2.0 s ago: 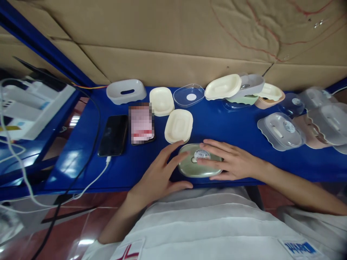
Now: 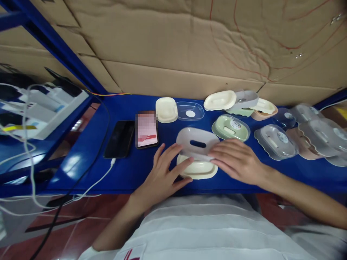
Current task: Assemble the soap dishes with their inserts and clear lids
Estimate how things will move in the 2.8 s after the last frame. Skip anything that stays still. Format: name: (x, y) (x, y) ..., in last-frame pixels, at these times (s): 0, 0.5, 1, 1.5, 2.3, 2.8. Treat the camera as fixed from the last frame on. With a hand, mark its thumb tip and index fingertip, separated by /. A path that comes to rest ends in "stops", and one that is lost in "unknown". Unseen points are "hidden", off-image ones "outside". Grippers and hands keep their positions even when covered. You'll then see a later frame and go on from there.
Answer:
grey soap dish insert: (198, 143) (198, 160) (196, 160) (200, 175) (195, 163) (193, 160)
clear lid with sticker: (189, 110) (189, 110) (189, 110) (199, 141) (196, 144) (194, 155)
left hand: (189, 174)/(191, 160) (190, 176)/(196, 167) (190, 175)/(193, 168) (192, 188)/(196, 183) (188, 173)/(190, 157) (186, 171)/(190, 164)
right hand: (215, 162)/(207, 157) (211, 177)/(202, 170) (203, 131)/(195, 121) (207, 124)/(201, 126) (210, 159)/(202, 138) (200, 175)/(200, 156)

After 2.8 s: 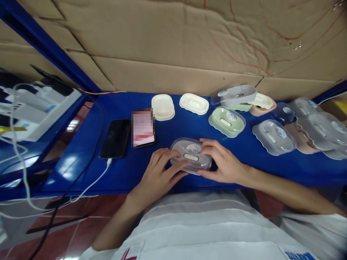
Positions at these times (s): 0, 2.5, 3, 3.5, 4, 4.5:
grey soap dish insert: (191, 157) (124, 100) stops
clear lid with sticker: (191, 153) (123, 96) stops
cream soap dish base: (163, 107) (163, 107) (177, 115) (184, 121) (195, 132) (202, 142)
grey soap dish insert: (240, 95) (240, 95) (240, 95) (239, 95) (238, 95) (229, 101)
left hand: (184, 169)/(188, 162) (158, 108)/(158, 95) (196, 137)/(198, 119) (173, 140)/(187, 132) (181, 140)/(188, 135) (191, 153)/(197, 148)

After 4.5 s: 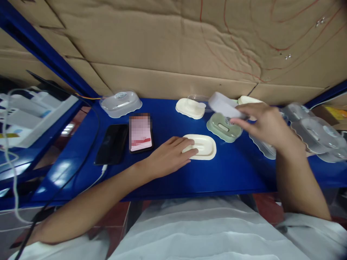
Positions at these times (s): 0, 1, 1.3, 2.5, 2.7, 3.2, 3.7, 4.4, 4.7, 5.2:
grey soap dish insert: (224, 105) (197, 144) (197, 149) (193, 145) (191, 141) (171, 121) (168, 119) stops
clear lid with sticker: (201, 102) (201, 102) (197, 104) (193, 141) (191, 138) (170, 117) (168, 115) stops
cream soap dish base: (190, 108) (190, 108) (190, 108) (190, 108) (190, 108) (188, 107) (198, 142) (199, 151) hidden hidden
green soap dish insert: (232, 107) (232, 107) (232, 107) (232, 107) (232, 107) (232, 107) (232, 107) (204, 128) (196, 143) (195, 141)
left hand: (189, 157)/(195, 152) (189, 156)/(190, 152) (192, 155)/(196, 144) (187, 154)/(189, 144) (185, 149)/(186, 143) (167, 128)/(169, 121) (188, 151)/(195, 143) (190, 158)/(193, 157) (189, 156)/(192, 153) (186, 154)/(187, 153)
right hand: (231, 120)/(230, 112) (206, 131)/(196, 124) (199, 110)/(200, 113) (204, 156)/(196, 141) (202, 152)/(194, 139) (196, 121)/(190, 110) (216, 143)/(204, 141) (208, 142)/(200, 135) (196, 158)/(193, 150) (196, 157)/(190, 148)

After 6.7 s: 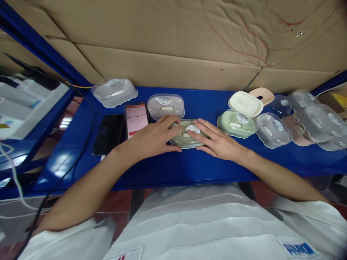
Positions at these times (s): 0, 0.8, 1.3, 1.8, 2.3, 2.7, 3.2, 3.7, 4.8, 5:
green soap dish insert: (237, 124) (237, 124) (237, 124) (214, 138) (182, 111) stops
clear lid with sticker: (239, 121) (239, 121) (239, 121) (215, 135) (182, 108) stops
green soap dish insert: (189, 134) (195, 118) (197, 110) (201, 96) stops
clear lid with sticker: (190, 131) (196, 115) (198, 107) (201, 92) stops
cream soap dish base: (246, 103) (242, 102) (245, 102) (222, 115) (224, 117) (196, 141) (192, 144) hidden hidden hidden
pink soap dish insert: (262, 96) (262, 96) (262, 96) (262, 96) (253, 101) (218, 118) (200, 130) (192, 131) (200, 136) (200, 136)
clear lid with sticker: (281, 105) (281, 105) (281, 105) (281, 105) (281, 105) (281, 105) (281, 105) (281, 105) (247, 105) (243, 105)
left hand: (179, 148)/(179, 133) (187, 132)/(185, 117) (191, 140)/(193, 124) (198, 157)/(209, 147) (184, 132)/(187, 116) (194, 153)/(196, 146) (188, 146)/(202, 144) (187, 148)/(190, 136) (191, 151)/(199, 138) (192, 150)/(200, 138)
right hand: (198, 148)/(187, 132) (242, 104)/(239, 103) (235, 111)/(234, 111) (225, 123)/(220, 121) (241, 108)/(239, 101) (224, 131)/(210, 123) (206, 145)/(196, 139) (204, 144)/(191, 141) unknown

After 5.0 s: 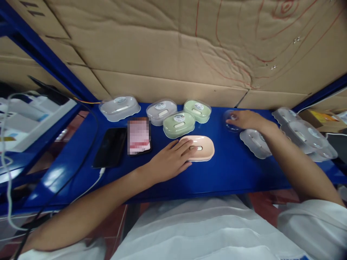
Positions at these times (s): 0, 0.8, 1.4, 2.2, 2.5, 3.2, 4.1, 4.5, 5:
pink soap dish insert: (197, 148) (196, 149) (198, 151) (198, 147) (197, 149) (197, 149) (197, 149) (202, 162) (203, 160)
clear lid with sticker: (235, 120) (217, 130) (198, 147) (197, 145) (197, 146) (197, 146) (197, 146) (201, 156) (216, 134)
grey soap dish insert: (256, 144) (256, 144) (256, 144) (256, 144) (252, 140) (224, 133) (233, 121) stops
clear lid with sticker: (257, 142) (257, 142) (257, 142) (257, 142) (254, 136) (236, 120) hidden hidden hidden
left hand: (191, 162)/(198, 150) (183, 157)/(191, 140) (190, 162)/(195, 139) (190, 160)/(192, 141) (176, 135)/(179, 126) (181, 141)/(184, 135) (177, 136)/(175, 135) (197, 183)/(202, 162) (198, 173)/(205, 166)
right hand: (226, 121)/(229, 117) (220, 141)/(218, 128) (206, 165)/(197, 145) (221, 145)/(214, 131) (242, 142)/(246, 126) (222, 142)/(220, 132) (222, 143)/(215, 128) (208, 169)/(197, 152) (209, 176)/(199, 159)

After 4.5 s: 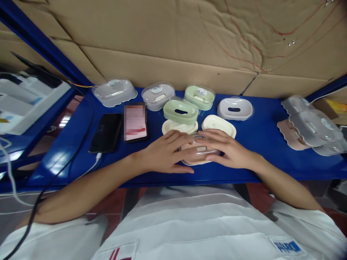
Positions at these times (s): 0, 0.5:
clear lid with sticker: (198, 144) (216, 123)
left hand: (193, 171)/(199, 151) (194, 161)/(203, 155)
right hand: (206, 158)/(194, 141) (206, 165)/(196, 148)

